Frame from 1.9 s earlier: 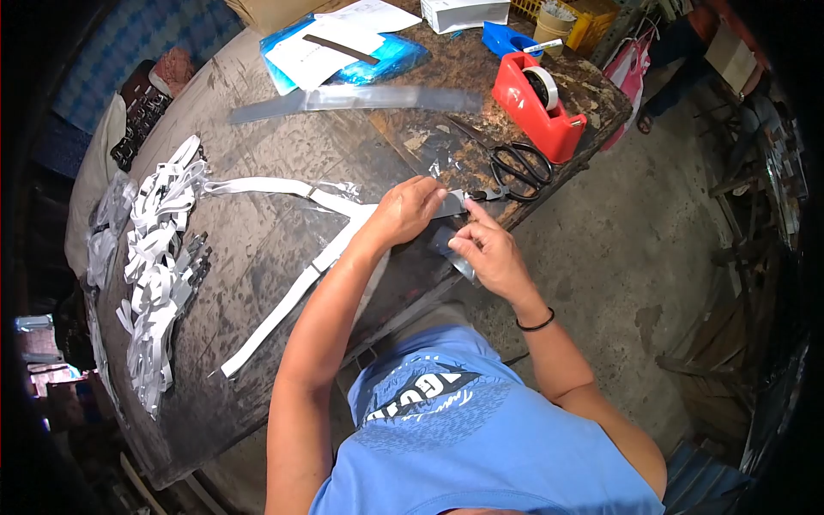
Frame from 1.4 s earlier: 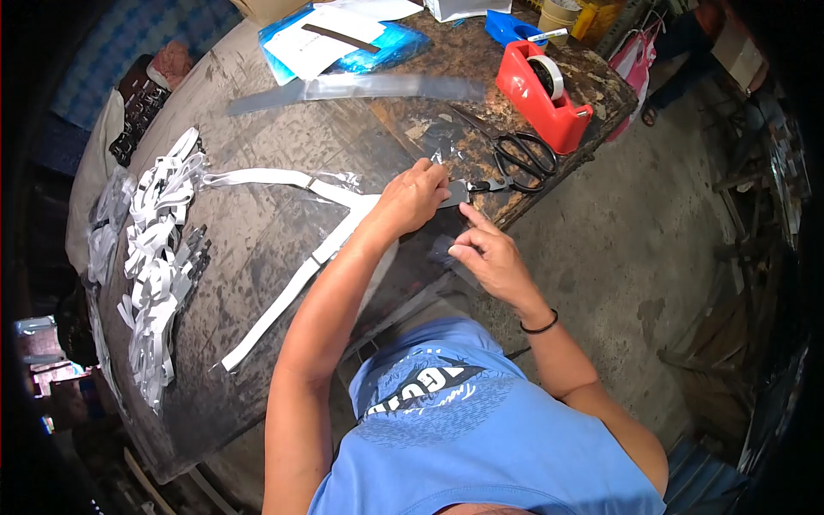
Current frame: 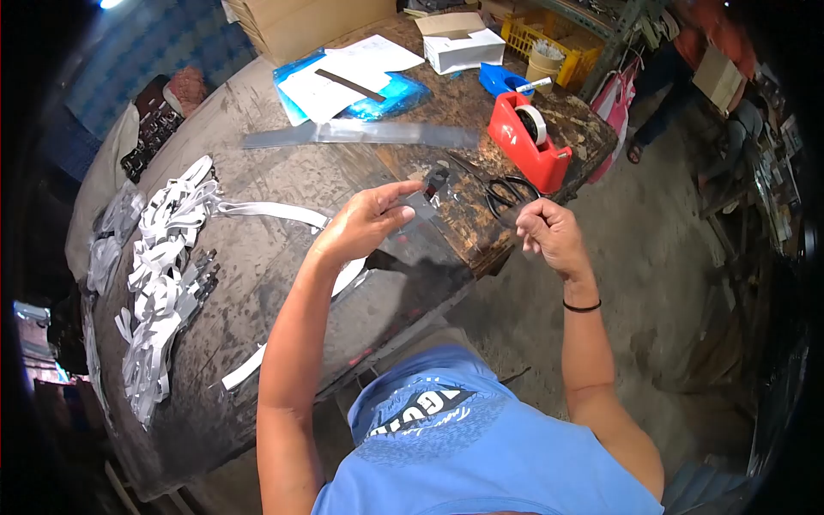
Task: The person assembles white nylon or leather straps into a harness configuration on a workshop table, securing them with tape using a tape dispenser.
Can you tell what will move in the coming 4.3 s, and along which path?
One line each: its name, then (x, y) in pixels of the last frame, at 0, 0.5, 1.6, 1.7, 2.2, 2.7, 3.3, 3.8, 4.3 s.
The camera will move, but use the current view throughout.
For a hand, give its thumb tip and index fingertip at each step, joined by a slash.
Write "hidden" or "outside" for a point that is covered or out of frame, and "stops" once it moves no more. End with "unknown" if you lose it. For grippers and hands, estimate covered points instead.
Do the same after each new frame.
white Y-shaped strap harness: (348, 270) (313, 231) (323, 300) (323, 300) (322, 301) (321, 303) (317, 304) stops
short clear plastic sleeve: (525, 239) (458, 235) (446, 232) (443, 230) (434, 218) (423, 221) (433, 218) stops
left hand: (409, 212)/(419, 193) (389, 229)/(399, 204) (350, 234)/(349, 225) (347, 233)/(347, 223) (334, 233)/(336, 223) (335, 235)/(336, 222) (332, 237)/(334, 224) (330, 236)/(332, 224) (337, 237)/(339, 221)
right hand: (522, 215)/(521, 222) (444, 200)/(442, 213) (444, 207)/(453, 206) (440, 209)/(450, 208) (435, 205)/(442, 211) (436, 208)/(446, 216) stops

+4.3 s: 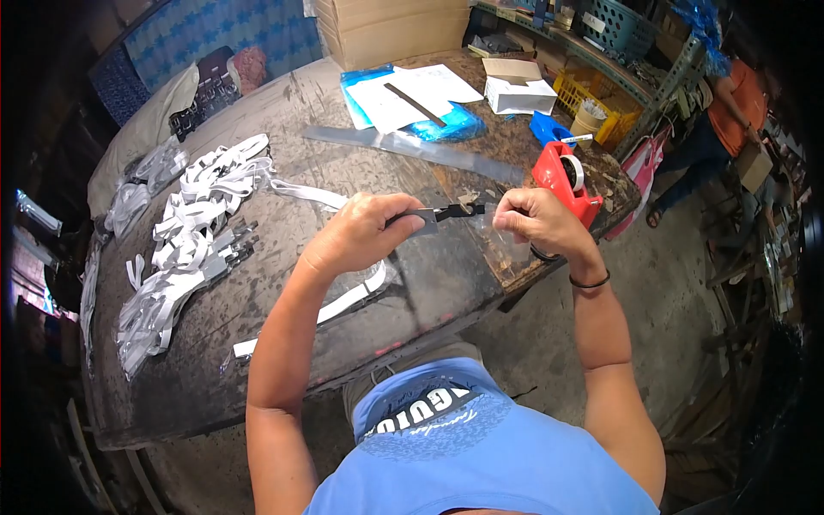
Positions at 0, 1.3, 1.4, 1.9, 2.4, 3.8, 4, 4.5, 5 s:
white Y-shaped strap harness: (376, 279) (347, 210) (346, 210) (375, 276) (375, 281) (377, 278) stops
short clear plastic sleeve: (494, 232) (494, 236) (495, 235) (478, 233) (498, 230) (494, 242) (496, 241) (480, 220) (485, 221)
left hand: (415, 223)/(417, 211) (429, 215)/(432, 198) (429, 214)/(430, 198) (427, 210)/(422, 208) (428, 214)/(421, 208) (426, 211)/(424, 205) stops
right hand: (494, 220)/(499, 227) (474, 227)/(457, 219) (474, 227)/(457, 219) (464, 223)/(443, 197) (466, 213)/(460, 204) (478, 224)/(441, 202) (470, 226)/(434, 201) (466, 231)/(434, 186) (469, 231)/(432, 189)

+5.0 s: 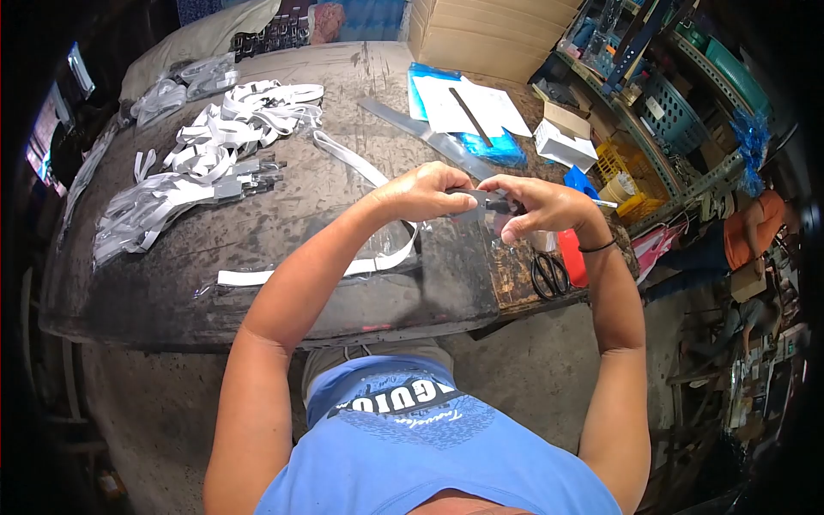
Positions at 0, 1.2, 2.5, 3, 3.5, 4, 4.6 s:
right hand: (503, 241)/(480, 194) (509, 221)/(495, 204) (494, 212)/(490, 195) (489, 191)/(488, 193) (489, 198)/(491, 201) (480, 205)/(488, 197) (483, 203)/(486, 195)

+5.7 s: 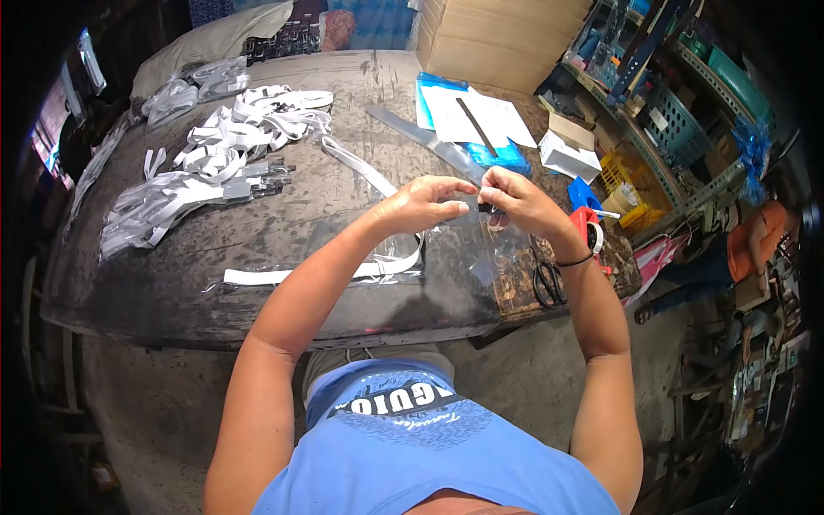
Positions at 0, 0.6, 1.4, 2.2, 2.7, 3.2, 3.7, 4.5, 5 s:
white Y-shaped strap harness: (411, 259) (413, 259) (415, 258) (416, 261) (413, 260) (410, 264) (415, 227) (437, 258) (435, 261)
short clear plastic sleeve: (496, 247) (500, 244) (483, 234) (506, 254) (501, 249) (494, 254) (493, 260) (517, 287) (498, 291)
left hand: (465, 211)/(472, 193) (463, 216)/(469, 205) (472, 215)/(475, 199) (475, 242)/(468, 248) (472, 238)/(465, 245) (477, 247)/(469, 250) (477, 257)/(470, 258) (333, 249)/(327, 234) (426, 269)/(421, 254)
right hand: (482, 190)/(482, 195) (472, 202)/(474, 198) (478, 214)/(475, 213) (507, 249)/(502, 249) (505, 241)/(505, 239) (484, 246)/(488, 240) (487, 255)/(492, 252) (494, 275)/(498, 278) (466, 271)/(470, 273)

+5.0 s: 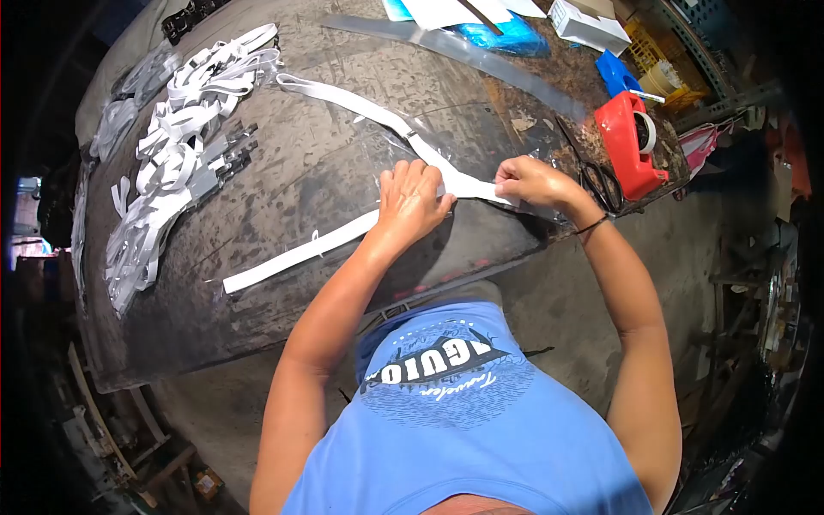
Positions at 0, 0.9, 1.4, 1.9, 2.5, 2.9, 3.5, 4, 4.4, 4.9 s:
short clear plastic sleeve: (541, 211) (499, 205) (491, 204) (529, 208) (544, 206) stops
left hand: (448, 199)/(438, 182) (437, 196)/(429, 181) (433, 197)/(430, 182) (452, 217)/(454, 183) (373, 203)/(362, 201) (384, 200)/(373, 201) (394, 191)/(383, 192) (412, 184)/(398, 185) (415, 182)/(401, 181) (223, 289)/(221, 287)
right hand: (498, 192)/(503, 191) (478, 175)/(478, 176) (479, 172)/(479, 171) (599, 214)/(600, 221) (475, 192)/(476, 183) (470, 193)/(472, 185) (473, 194)/(475, 188) (476, 191)/(476, 187) (476, 198)/(463, 182) (479, 198)/(460, 182)

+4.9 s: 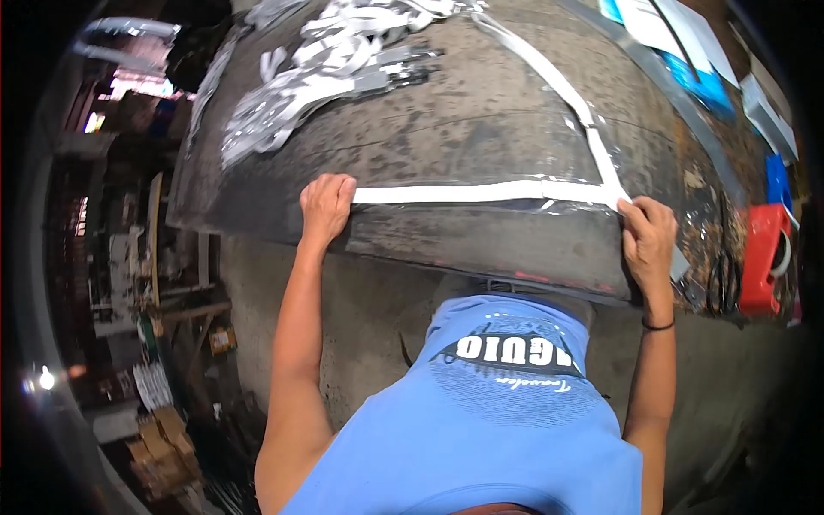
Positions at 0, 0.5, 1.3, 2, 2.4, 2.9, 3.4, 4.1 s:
left hand: (352, 184)/(349, 181) (318, 165)/(316, 156) (488, 221)/(490, 181) (398, 213)/(377, 176) (397, 232)/(377, 197) (352, 203)/(338, 177) (567, 183)/(569, 169) (590, 91)/(584, 67)

